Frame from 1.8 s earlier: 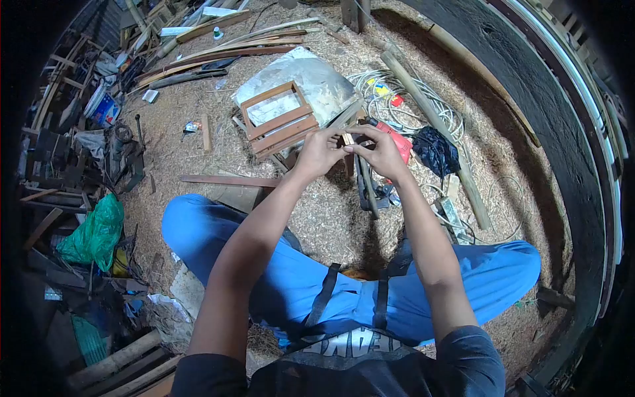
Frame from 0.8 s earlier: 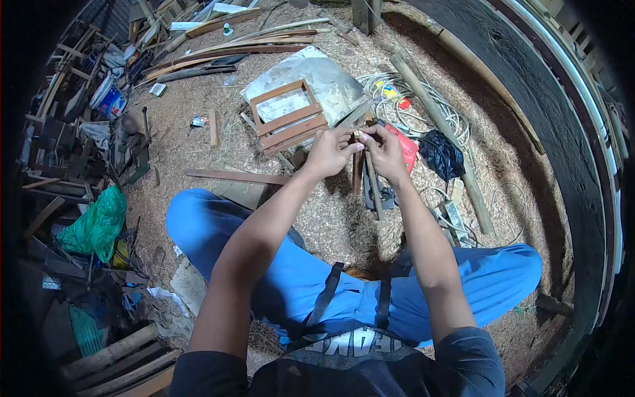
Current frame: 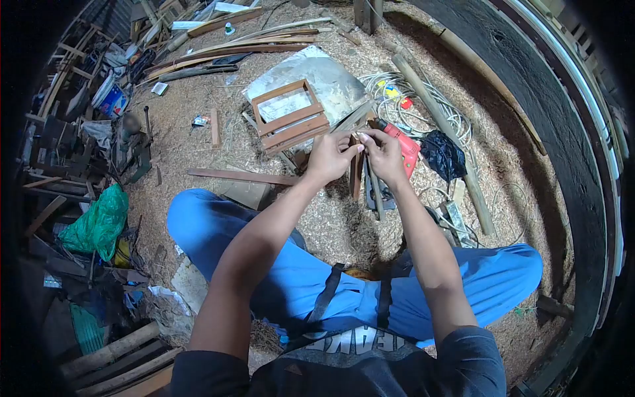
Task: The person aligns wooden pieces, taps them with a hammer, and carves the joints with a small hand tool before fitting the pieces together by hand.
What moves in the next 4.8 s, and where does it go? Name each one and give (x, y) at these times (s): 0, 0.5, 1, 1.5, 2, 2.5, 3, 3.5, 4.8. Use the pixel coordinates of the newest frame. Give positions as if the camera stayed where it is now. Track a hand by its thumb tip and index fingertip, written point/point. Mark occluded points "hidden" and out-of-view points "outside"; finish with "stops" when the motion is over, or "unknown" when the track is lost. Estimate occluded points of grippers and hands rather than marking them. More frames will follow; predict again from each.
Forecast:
short reddish-brown wooden slats bundle: (356, 167) (348, 164) (344, 157) (339, 146) (346, 129) (345, 141) (338, 148) (362, 144) (367, 150)
wooden-handled hammer: (375, 183) (375, 183) (370, 164) (372, 162) (400, 92) (387, 105) (383, 108) (392, 99) (375, 102)
left hand: (361, 146)/(358, 134) (350, 147)/(345, 133) (347, 143)/(339, 129) (343, 134)/(334, 121) (349, 105)/(341, 92) (347, 111)/(341, 103) (345, 117)/(338, 110) (369, 127)/(368, 112) (369, 125)/(368, 111)
right hand: (362, 133)/(359, 130) (395, 121)/(372, 123) (367, 172)/(374, 170) (367, 170)/(369, 172) (412, 109)/(417, 108) (406, 118)/(409, 112) (402, 119)/(408, 111) (373, 116)/(382, 111) (371, 114)/(368, 120)

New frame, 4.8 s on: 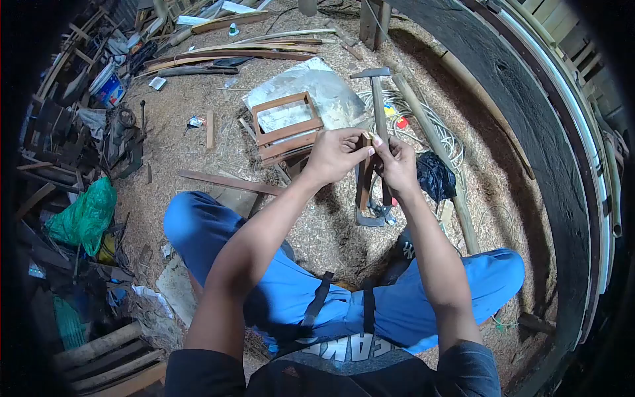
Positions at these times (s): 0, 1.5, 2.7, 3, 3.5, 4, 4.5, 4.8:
short reddish-brown wooden slats bundle: (366, 172) (358, 156) (352, 133) (353, 131) (354, 128) (348, 133) (353, 156) (359, 163)
wooden-handled hammer: (381, 127) (383, 150) (406, 141) (409, 138) (410, 137) (401, 145) (379, 147) (374, 145)
left hand: (371, 147)/(371, 133) (346, 124)/(342, 125) (312, 110)/(315, 110) (309, 110)/(312, 103) (309, 108)/(315, 102) (313, 104)/(315, 102) (342, 121)/(341, 120) (357, 135)/(355, 133)
right hand: (373, 137)/(369, 142) (366, 160)/(368, 156) (389, 146)/(388, 144) (388, 147)/(391, 137) (389, 148)/(392, 134) (384, 149)/(386, 141) (362, 154)/(366, 157) (361, 152)/(362, 154)

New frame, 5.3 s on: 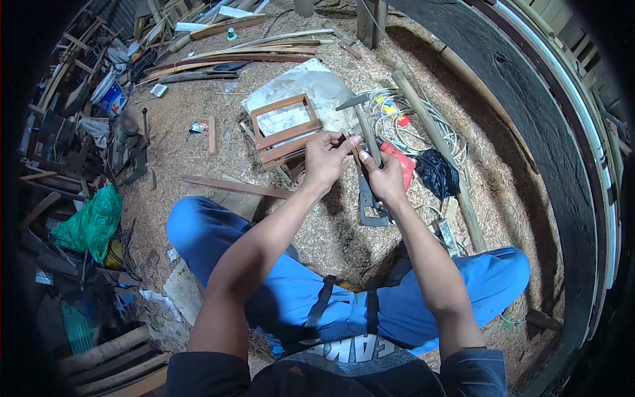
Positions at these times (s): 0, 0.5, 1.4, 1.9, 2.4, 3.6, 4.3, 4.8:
short reddish-brown wooden slats bundle: (359, 164) (361, 163) (361, 177) (362, 166) (348, 160) (339, 146) stops
left hand: (355, 138)/(350, 137) (363, 137)/(359, 137) (353, 140)/(347, 142) (361, 146)/(356, 149) (346, 167)/(340, 162) (339, 151)/(334, 166) stops
right hand: (361, 151)/(364, 162) (365, 145)/(362, 148) (359, 148)/(356, 158) (366, 141)/(362, 151) (359, 138)/(359, 146) (373, 161)/(373, 149) (373, 162)/(374, 147) (380, 156)/(383, 140)

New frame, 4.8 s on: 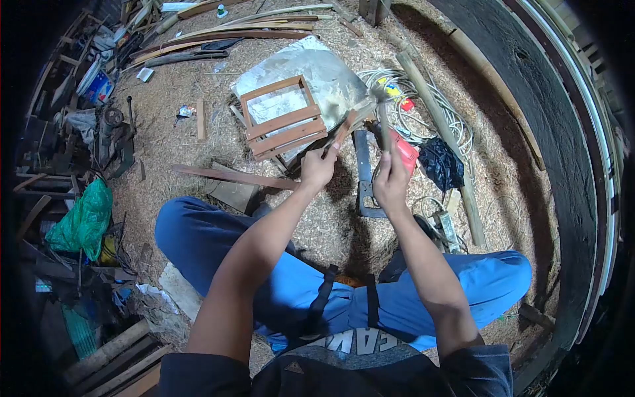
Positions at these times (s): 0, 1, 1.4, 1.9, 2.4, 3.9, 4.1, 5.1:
short reddish-brown wooden slats bundle: (339, 136) (340, 133) (341, 134) (342, 133) (353, 125) (340, 148) (343, 148) (345, 150)
wooden-handled hammer: (386, 139) (385, 143) (398, 132) (399, 132) (388, 140) (366, 137) (366, 136) (364, 141)
left hand: (336, 141)/(330, 160) (337, 141)/(332, 162) (337, 141)/(334, 162) (337, 139)/(333, 160) (342, 128)/(350, 153) (324, 121)/(336, 136) (324, 122)/(335, 138) (332, 121)/(340, 139)
right hand: (386, 151)/(390, 132) (389, 151)/(396, 131) (393, 143)/(398, 123) (395, 141)/(403, 121) (381, 137)/(378, 149) (352, 139)/(352, 135) (353, 139)/(351, 138) (350, 139)/(351, 143)

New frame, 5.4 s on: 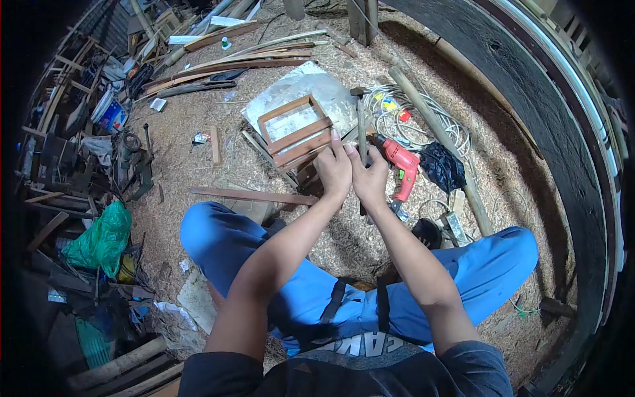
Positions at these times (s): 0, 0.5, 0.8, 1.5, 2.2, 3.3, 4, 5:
short reddish-brown wooden slats bundle: (347, 154) (352, 152) (353, 150) (348, 155) (344, 169) (339, 189) (336, 170) (358, 164)
wooden-handled hammer: (362, 144) (366, 140) (366, 140) (356, 145) (361, 140) (361, 150) (378, 151) (374, 152)
left hand: (335, 130)/(344, 153) (341, 124)/(345, 142) (341, 123)/(344, 141) (333, 125)/(341, 141) (332, 121)/(345, 140) (331, 123)/(341, 144) (332, 127)/(342, 144) (362, 138)/(356, 136)

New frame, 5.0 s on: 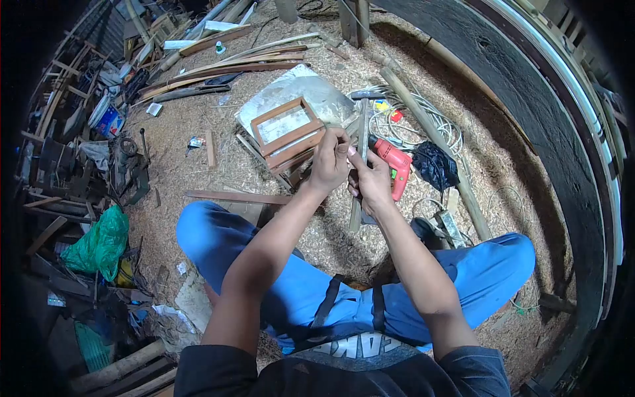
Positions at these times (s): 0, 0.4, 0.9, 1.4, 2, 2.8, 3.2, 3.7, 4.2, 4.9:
short reddish-brown wooden slats bundle: (346, 163) (346, 162) (344, 154) (338, 137) (336, 128) (329, 123) (328, 118) (333, 117) stops
wooden-handled hammer: (362, 151) (367, 155) (371, 154) (369, 160) (359, 155) (347, 153) (357, 155) (363, 177) (357, 176) (357, 175)
rectangular slatted wooden frame: (290, 133) (290, 133) (290, 133) (290, 133) (290, 133) (281, 132) stops
left hand: (349, 137)/(344, 136) (348, 140)/(347, 141) (338, 137)/(341, 145) (339, 128)/(332, 124) (345, 144)/(334, 132) (336, 137)/(323, 121) (337, 134)/(323, 122) (336, 128)/(330, 125) (333, 133)/(329, 129) (323, 134)/(334, 123)
right hand: (349, 146)/(346, 151) (354, 151)/(352, 155) (357, 163)/(358, 158) (359, 158)/(356, 166) (349, 152)/(350, 153) (338, 148)/(335, 154) (349, 151)/(348, 161) (362, 177)/(360, 184) (361, 179)/(361, 164) (358, 179)/(360, 162)

